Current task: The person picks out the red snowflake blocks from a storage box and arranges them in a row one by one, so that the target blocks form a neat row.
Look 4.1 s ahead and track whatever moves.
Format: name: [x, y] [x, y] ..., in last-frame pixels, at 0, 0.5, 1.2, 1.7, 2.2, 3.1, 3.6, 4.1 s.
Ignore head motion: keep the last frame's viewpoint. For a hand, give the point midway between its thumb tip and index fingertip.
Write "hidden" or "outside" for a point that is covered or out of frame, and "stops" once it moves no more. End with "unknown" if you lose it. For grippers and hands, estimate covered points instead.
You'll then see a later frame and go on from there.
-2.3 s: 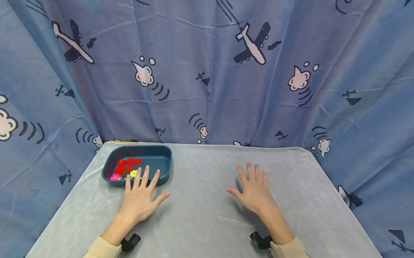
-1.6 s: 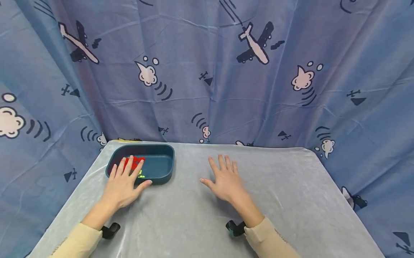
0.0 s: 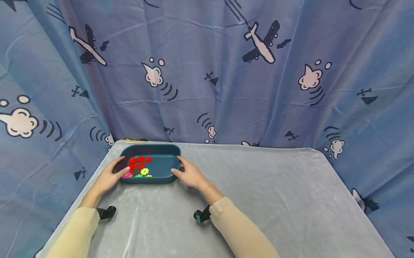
dark blue storage box: [149, 163] [155, 164] [172, 167] [182, 179] [184, 186] stops
left hand: [135, 161] [139, 162] [155, 165] [164, 176] [166, 182] [169, 177] stops
right hand: [182, 162] [189, 161] [209, 166] [219, 177] [221, 183] [215, 167] [200, 166] [188, 173]

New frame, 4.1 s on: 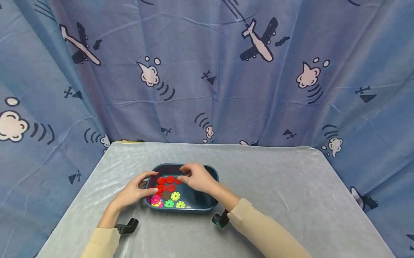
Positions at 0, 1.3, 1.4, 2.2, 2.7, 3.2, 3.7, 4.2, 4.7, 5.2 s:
red snowflake block: [179, 182] [178, 187] [178, 187] [180, 185] [188, 177] [205, 169] [223, 164] [224, 171] stops
right hand: [186, 174] [184, 187] [184, 187] [187, 183] [195, 176] [213, 167] [230, 163] [232, 169] [233, 167] [227, 160]

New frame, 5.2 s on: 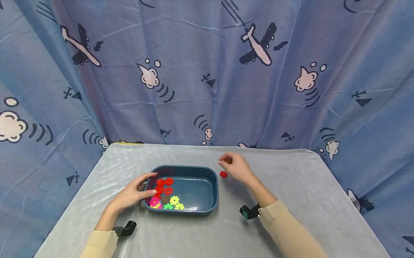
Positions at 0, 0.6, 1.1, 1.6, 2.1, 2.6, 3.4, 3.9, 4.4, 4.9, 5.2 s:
right hand: [226, 162] [206, 165] [190, 171] [181, 177] [177, 183] [176, 189] [177, 191] stops

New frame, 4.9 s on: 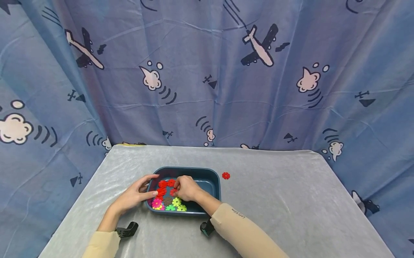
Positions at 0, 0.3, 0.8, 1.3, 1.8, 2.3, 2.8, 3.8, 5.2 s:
red snowflake block: [174, 192] [174, 191] [175, 191] [187, 180] [206, 168] [228, 166] [234, 175] stops
right hand: [181, 192] [182, 191] [184, 189] [196, 179] [215, 167] [237, 166] [243, 173] [238, 163] [192, 172]

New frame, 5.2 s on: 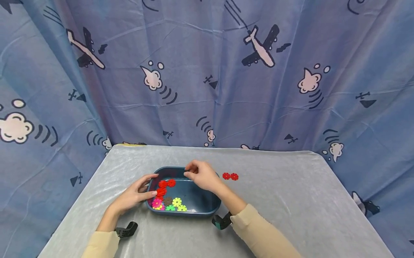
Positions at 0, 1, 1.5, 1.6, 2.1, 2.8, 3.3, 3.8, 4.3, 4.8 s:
red snowflake block: [171, 183] [171, 183] [172, 183] [172, 183] [174, 187] [177, 188] [182, 184] [194, 178] [213, 172] [226, 169]
right hand: [192, 172] [178, 183] [178, 183] [178, 184] [180, 188] [183, 189] [188, 184] [200, 178] [219, 172] [233, 169]

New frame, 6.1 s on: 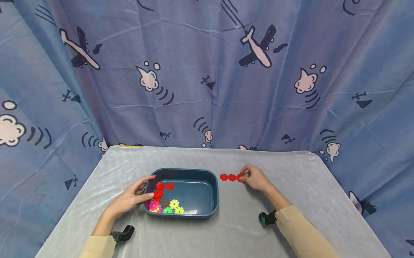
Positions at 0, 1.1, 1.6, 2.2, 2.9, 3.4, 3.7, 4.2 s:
right hand: [248, 176] [227, 168] [211, 169] [191, 173] [177, 178] [176, 184] [176, 187] [176, 188]

